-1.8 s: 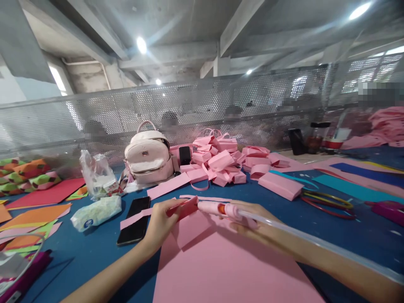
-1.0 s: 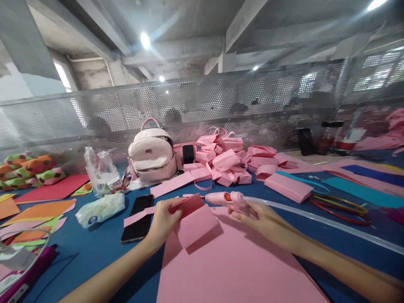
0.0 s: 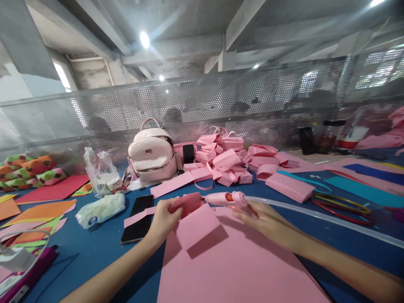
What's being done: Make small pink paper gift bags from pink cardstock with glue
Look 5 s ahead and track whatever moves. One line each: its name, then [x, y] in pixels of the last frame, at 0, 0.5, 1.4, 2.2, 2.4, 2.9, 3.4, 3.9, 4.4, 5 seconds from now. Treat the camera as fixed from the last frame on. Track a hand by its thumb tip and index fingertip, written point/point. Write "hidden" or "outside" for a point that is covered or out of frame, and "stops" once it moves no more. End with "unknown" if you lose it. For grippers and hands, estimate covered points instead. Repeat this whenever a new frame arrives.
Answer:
pink hot glue gun: [231, 199] [232, 198] [232, 199] [233, 202] [233, 202] [234, 201] [246, 192] [253, 188] stops
left hand: [188, 203]/[186, 201] [182, 202]/[180, 216] [183, 203]/[181, 216] [186, 200]/[181, 214] [186, 199]/[181, 212] [185, 198]/[177, 214] [185, 199]/[184, 206] [185, 200]/[179, 214] [183, 204]/[187, 213] [187, 205]/[194, 211]
right hand: [230, 210]/[221, 202] [231, 209]/[217, 194] [232, 211]/[220, 195] stops

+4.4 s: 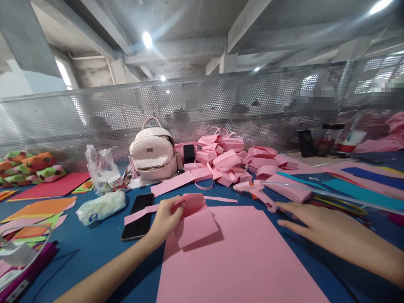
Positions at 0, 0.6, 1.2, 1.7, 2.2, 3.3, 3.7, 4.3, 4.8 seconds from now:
small pink paper gift bag: [196, 220] [197, 224] [200, 225] [199, 225] [200, 226] [202, 230] [202, 230] [200, 226] [198, 223]
left hand: [184, 202]/[188, 211] [188, 203]/[195, 209] [191, 204]/[197, 210] [191, 204]/[198, 206] [191, 208]/[201, 205] [189, 212]/[204, 207] [190, 211]/[203, 207] [190, 205]/[197, 210] [187, 205]/[192, 212]
right hand: [275, 220]/[267, 204] [209, 205]/[206, 209] [210, 203]/[210, 210] [210, 205]/[208, 204] [209, 208]/[212, 208] [210, 210]/[213, 210] [209, 211]/[211, 211] [211, 199]/[212, 211] [220, 208]/[211, 208]

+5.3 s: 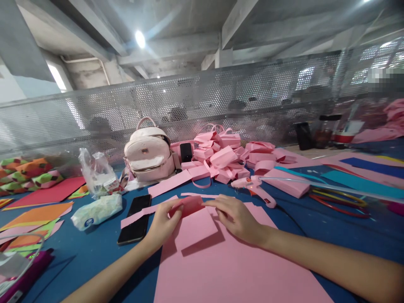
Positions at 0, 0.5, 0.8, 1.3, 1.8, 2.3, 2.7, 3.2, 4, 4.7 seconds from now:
small pink paper gift bag: [194, 223] [195, 224] [195, 224] [195, 224] [194, 222] [194, 223] [194, 223] [195, 225] [198, 218] [198, 216]
left hand: [182, 204]/[187, 212] [182, 206]/[189, 210] [182, 206]/[189, 211] [182, 206]/[190, 210] [182, 204]/[188, 210] [182, 204]/[187, 212] [182, 203]/[189, 210] [184, 204]/[193, 204] [192, 215]/[203, 216] [194, 222]/[179, 184]
right hand: [218, 209]/[203, 206] [218, 210]/[202, 206] [218, 210]/[202, 206] [225, 200]/[230, 214] [217, 201]/[223, 207] [212, 202]/[214, 207] [219, 196]/[218, 205] [216, 201]/[211, 203] [219, 200]/[213, 196] [209, 219]/[205, 206]

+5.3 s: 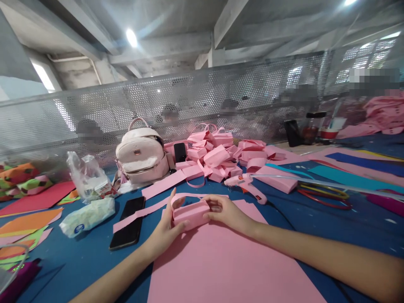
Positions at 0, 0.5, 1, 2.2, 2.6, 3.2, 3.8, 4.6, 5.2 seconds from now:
small pink paper gift bag: [191, 214] [189, 209] [164, 194] stops
narrow pink paper strip: [202, 195] [202, 195] [202, 195] [202, 195] [203, 197] [213, 191] [207, 216] [210, 211] [208, 211]
left hand: [187, 217]/[177, 190] [187, 214]/[177, 188] [163, 194]/[153, 181] [196, 216]/[203, 206] [204, 202]/[203, 193] [212, 194]/[211, 185] [187, 221]/[192, 222] [203, 229]/[206, 231] [200, 230]/[210, 226]
right hand: [200, 217]/[200, 206] [201, 210]/[200, 197] [204, 214]/[197, 204] [206, 207]/[204, 212] [209, 206]/[212, 217] [217, 198]/[209, 194] [224, 216]/[220, 220] [219, 215]/[211, 213] [215, 215]/[213, 229]

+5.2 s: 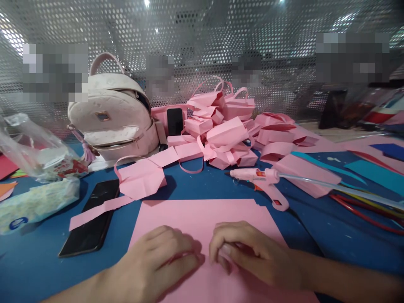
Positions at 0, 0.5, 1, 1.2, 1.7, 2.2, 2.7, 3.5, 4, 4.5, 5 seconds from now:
narrow pink paper strip: [208, 259] [207, 269] [198, 251] [200, 249] [202, 240] [207, 239] [208, 239] [209, 239] [228, 247] [232, 252] [236, 258]
left hand: [188, 268]/[206, 258] [185, 260]/[193, 227] [182, 255]/[183, 235] [184, 247]/[195, 233] [185, 246]/[187, 250] [183, 248]/[192, 252] [183, 246]/[193, 246] [184, 248]/[192, 246] [185, 259]/[195, 255] [184, 252]/[195, 252] [184, 252]/[195, 252]
right hand: [217, 245]/[210, 263] [216, 235]/[203, 235] [218, 218]/[213, 226] [218, 223]/[211, 232] [220, 233]/[208, 230] [216, 233]/[211, 237] [216, 237]/[206, 239] [215, 234]/[201, 230] [220, 230]/[214, 238] unknown

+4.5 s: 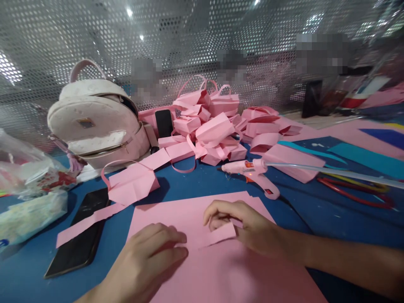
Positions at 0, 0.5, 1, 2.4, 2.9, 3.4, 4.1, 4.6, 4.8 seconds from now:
narrow pink paper strip: [224, 245] [229, 250] [205, 246] [225, 236] [221, 237] [221, 236] hidden hidden hidden
left hand: [178, 253]/[190, 251] [178, 252]/[189, 251] [181, 257]/[192, 253] [183, 269]/[193, 261] [185, 264]/[195, 256] [185, 266]/[198, 256] [193, 278]/[203, 247] [191, 273]/[202, 247] [191, 274]/[203, 246]

